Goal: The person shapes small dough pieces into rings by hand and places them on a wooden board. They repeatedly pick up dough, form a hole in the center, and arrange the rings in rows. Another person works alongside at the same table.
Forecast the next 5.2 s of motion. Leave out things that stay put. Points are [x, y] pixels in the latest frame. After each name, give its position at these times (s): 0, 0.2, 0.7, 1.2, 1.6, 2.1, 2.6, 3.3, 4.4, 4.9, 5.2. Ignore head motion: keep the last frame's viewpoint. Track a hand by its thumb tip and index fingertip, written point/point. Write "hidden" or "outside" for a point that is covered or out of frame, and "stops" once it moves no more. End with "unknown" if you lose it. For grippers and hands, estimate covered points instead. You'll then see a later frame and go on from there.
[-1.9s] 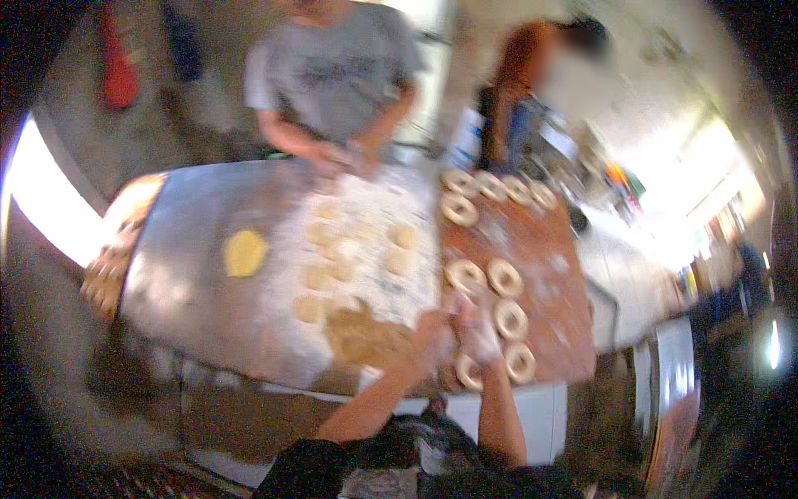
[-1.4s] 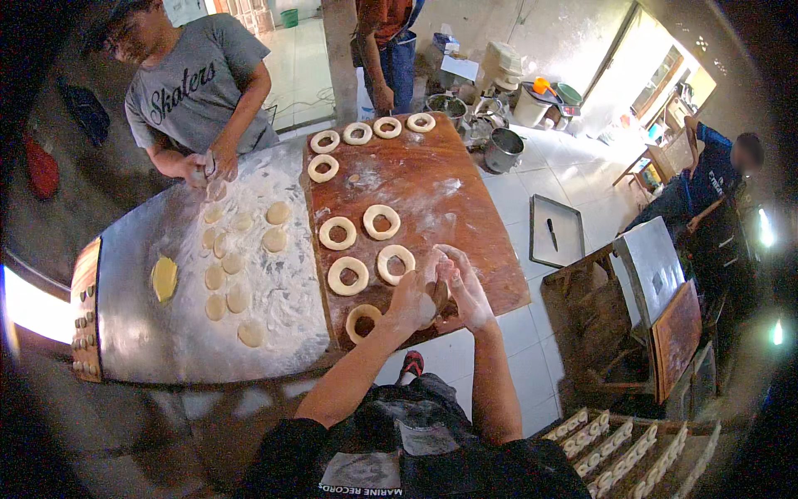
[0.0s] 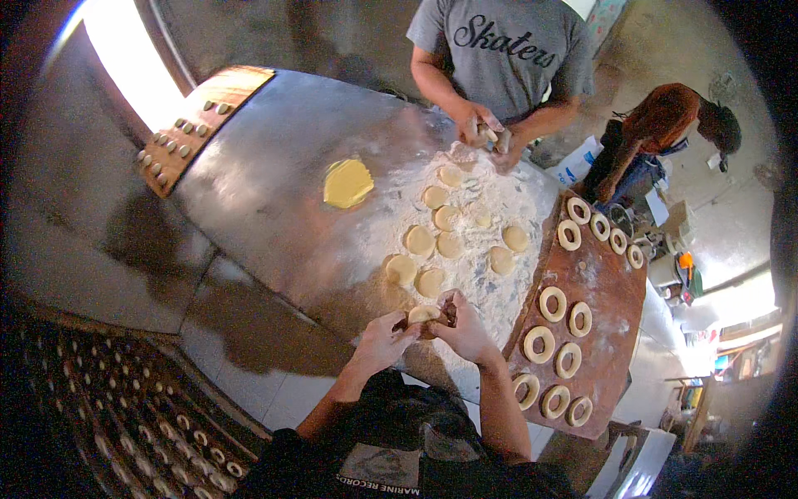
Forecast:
dough ring: [425, 314] [430, 307] [462, 312] [565, 358] [600, 417] [576, 411] [595, 405] [602, 417] stops
dough ring: [430, 282] [430, 282] [430, 282] [430, 282] [430, 282] [430, 282] [433, 285] [437, 289] [563, 357] [600, 398] [604, 392]
left hand: [417, 334]/[411, 321] [425, 319]/[423, 299] [464, 310]/[463, 297] [566, 351]/[565, 350] [600, 406]/[604, 398] [614, 400]/[617, 380] [589, 395]/[598, 376] [425, 306]/[420, 288] [563, 346]/[558, 347] [605, 379]/[603, 371] [599, 376]/[599, 370]
right hand: [428, 324]/[436, 310] [440, 297]/[457, 276] [477, 295]/[472, 281] [574, 358]/[567, 345] [624, 430]/[622, 410] [597, 397]/[601, 400] [598, 399]/[608, 390] [438, 290]/[447, 279] [574, 354]/[569, 340] [619, 389]/[620, 380] [623, 395]/[623, 378]

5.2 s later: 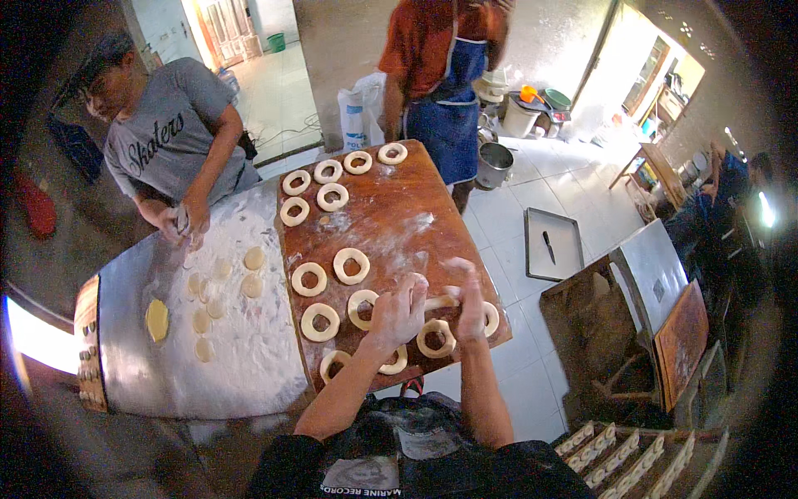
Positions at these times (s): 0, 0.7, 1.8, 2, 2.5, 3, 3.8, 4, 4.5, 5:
dough ring: [439, 302] [420, 302] stops
dough ring: [214, 308] [214, 308] [221, 320] [220, 330] [224, 326] [304, 317] [461, 284] stops
left hand: [421, 293]/[420, 286] [410, 297]/[401, 267] [221, 331]/[226, 330] [229, 339]/[222, 327] [226, 329]/[222, 317] [301, 318]/[297, 309] [450, 279]/[454, 270] [471, 245]/[461, 239] [465, 287]/[461, 249] [232, 351]/[220, 342]
right hand: [466, 286]/[444, 272] [418, 286]/[431, 255] [251, 324]/[238, 298] [229, 317]/[220, 297] [247, 312]/[247, 297] [314, 291]/[308, 284] [479, 253]/[463, 244] [460, 253]/[469, 240] [466, 276]/[479, 252] [233, 337]/[232, 325]

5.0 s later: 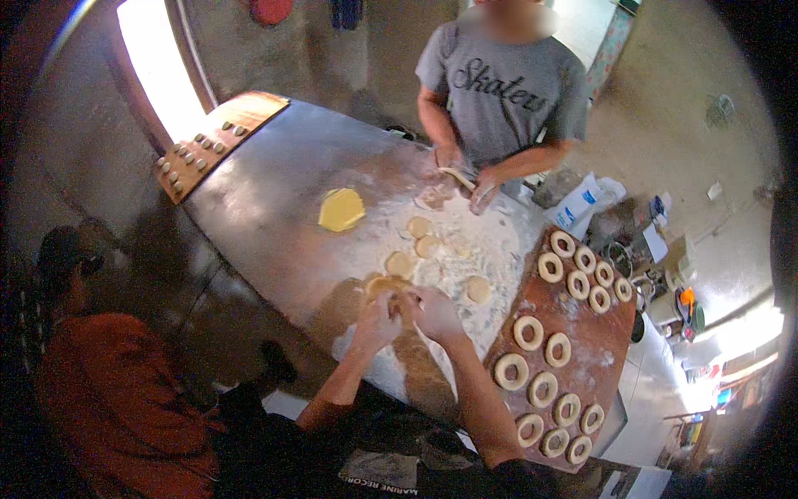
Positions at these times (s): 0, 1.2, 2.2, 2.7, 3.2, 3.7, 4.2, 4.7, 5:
dough ring: [388, 293] [429, 304] [598, 392] [609, 394] [573, 366] [580, 369] stops
dough ring: [478, 289] [478, 289] [478, 289] [478, 289] [478, 289] [483, 293] [453, 285] [415, 267] [427, 268]
left hand: [400, 312]/[393, 293] [423, 298]/[421, 277] [588, 365]/[586, 361] [593, 377]/[597, 370] [573, 356]/[581, 327] [483, 323]/[483, 297] [452, 297]/[450, 286] [432, 271]/[422, 253] [444, 281]/[434, 258]
right hand: [409, 299]/[413, 287] [452, 301]/[453, 287] [601, 367]/[590, 356] [612, 383]/[609, 369] [572, 353]/[579, 343] [497, 301]/[507, 291] [458, 295]/[466, 279] [427, 267]/[423, 255] [440, 264]/[440, 251]

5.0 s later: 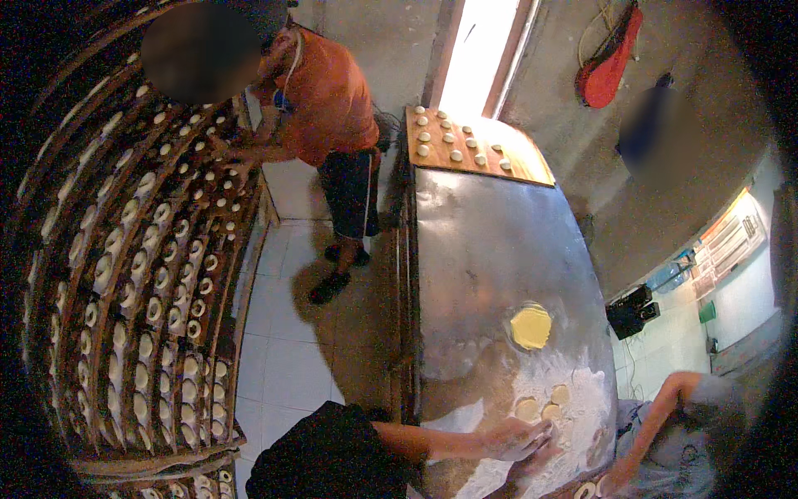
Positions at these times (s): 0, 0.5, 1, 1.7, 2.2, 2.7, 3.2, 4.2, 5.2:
dough ring: [545, 435] outside outside outside stops
dough ring: [527, 408] [527, 408] [527, 408] [527, 408] [525, 408] [524, 410] [515, 426] outside outside
left hand: [535, 447]/[548, 426] outside outside outside [512, 427]/[524, 411] [511, 411]/[514, 404] [513, 417]/[523, 403] outside outside
right hand: [547, 434]/[553, 424] outside outside outside [517, 430]/[526, 431] [521, 410]/[542, 406] [544, 436]/[546, 424] outside outside

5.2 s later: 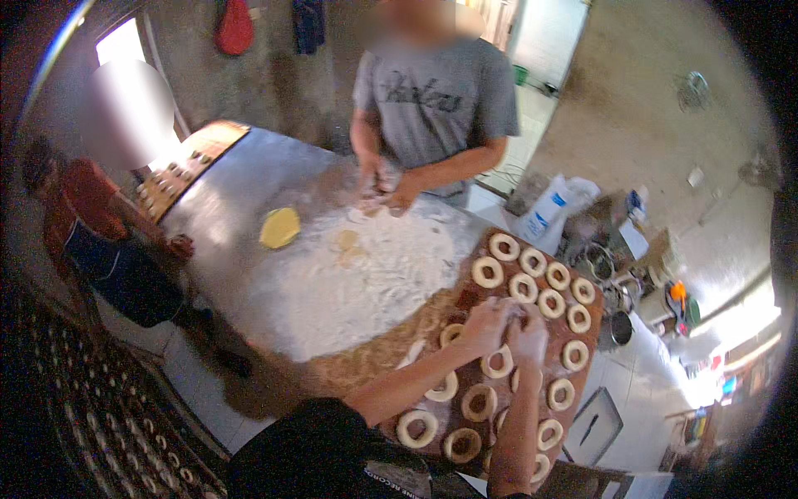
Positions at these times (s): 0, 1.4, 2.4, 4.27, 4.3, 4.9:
dough ring: [350, 258] [347, 282] [544, 368] [542, 323] stops
dough ring: [348, 240] [348, 240] [348, 240] [354, 248] [351, 250] [351, 280]
left hand: [506, 325]/[513, 297] [332, 263]/[339, 258] [551, 358]/[548, 356] [331, 283]/[334, 279] [333, 283]/[335, 280] [340, 280]/[344, 279]
right hand: [514, 318]/[520, 307] [350, 276]/[359, 255] [571, 366]/[559, 350] [354, 256]/[357, 241] [352, 263]/[356, 248] [356, 290]/[366, 272]

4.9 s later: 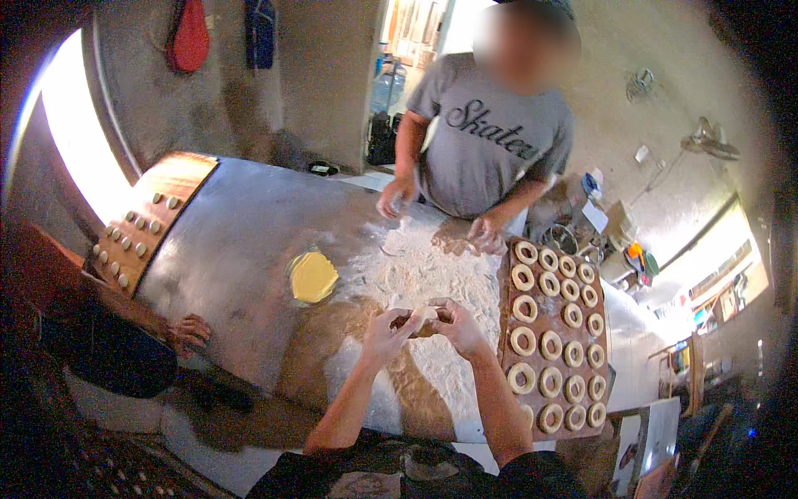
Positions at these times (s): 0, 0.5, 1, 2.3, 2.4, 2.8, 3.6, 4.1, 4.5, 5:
dough ring: [575, 418] [575, 418] [575, 418] [575, 418] [575, 418] [575, 418] [575, 418] [586, 402] [601, 402] [642, 403]
dough ring: [596, 414] [596, 414] [596, 414] [596, 414] [596, 414] [596, 414] [596, 414] [609, 401] [623, 401] [662, 400]
dough ring: [575, 388] [575, 388] [575, 388] [575, 388] [575, 388] [575, 388] [575, 388] [583, 373] [598, 375] [637, 370]
dough ring: [597, 387] [597, 387] [597, 387] [597, 387] [597, 387] [597, 387] [597, 387] [604, 372] [616, 373] [654, 364]
dough ring: [574, 354] [574, 354] [574, 354] [574, 354] [574, 354] [574, 354] [574, 354] [581, 340] [594, 342] [629, 334]
dough ring: [596, 356] [596, 356] [596, 356] [596, 356] [596, 356] [596, 356] [596, 356] [603, 343] [613, 345] [648, 334]
dough ring: [596, 324] [596, 324] [596, 324] [596, 324] [596, 324] [596, 324] [596, 324] [599, 313] [608, 315] [637, 302]
dough ring: [572, 316] [572, 316] [572, 316] [572, 316] [572, 316] [572, 316] [572, 316] [580, 305] [590, 309] [619, 298]
dough ring: [424, 317] [416, 331] [457, 332] [544, 307] [537, 309] [540, 307] [552, 302] [553, 300] [562, 303] [589, 290]
large reddish-brown wooden board: [556, 337] [556, 337] [556, 337] [556, 337] [556, 337] [556, 337] [552, 335] [557, 334] [571, 341] [610, 338]
left hand: [420, 320]/[413, 318] [403, 327]/[405, 309] [463, 330]/[463, 325] [548, 283]/[540, 272] [538, 281]/[528, 261] [533, 302]/[533, 275] [496, 393]/[474, 393] [494, 405]/[489, 385] [495, 406]/[509, 376] [516, 398]/[530, 370]
right hand: [429, 325]/[430, 305] [414, 335]/[413, 313] [473, 331]/[465, 318] [563, 275]/[566, 267] [554, 287]/[570, 271] [549, 309]/[562, 283] [612, 389]/[595, 404] [623, 388]/[599, 387] [612, 408]/[609, 389] [644, 398]/[647, 376]

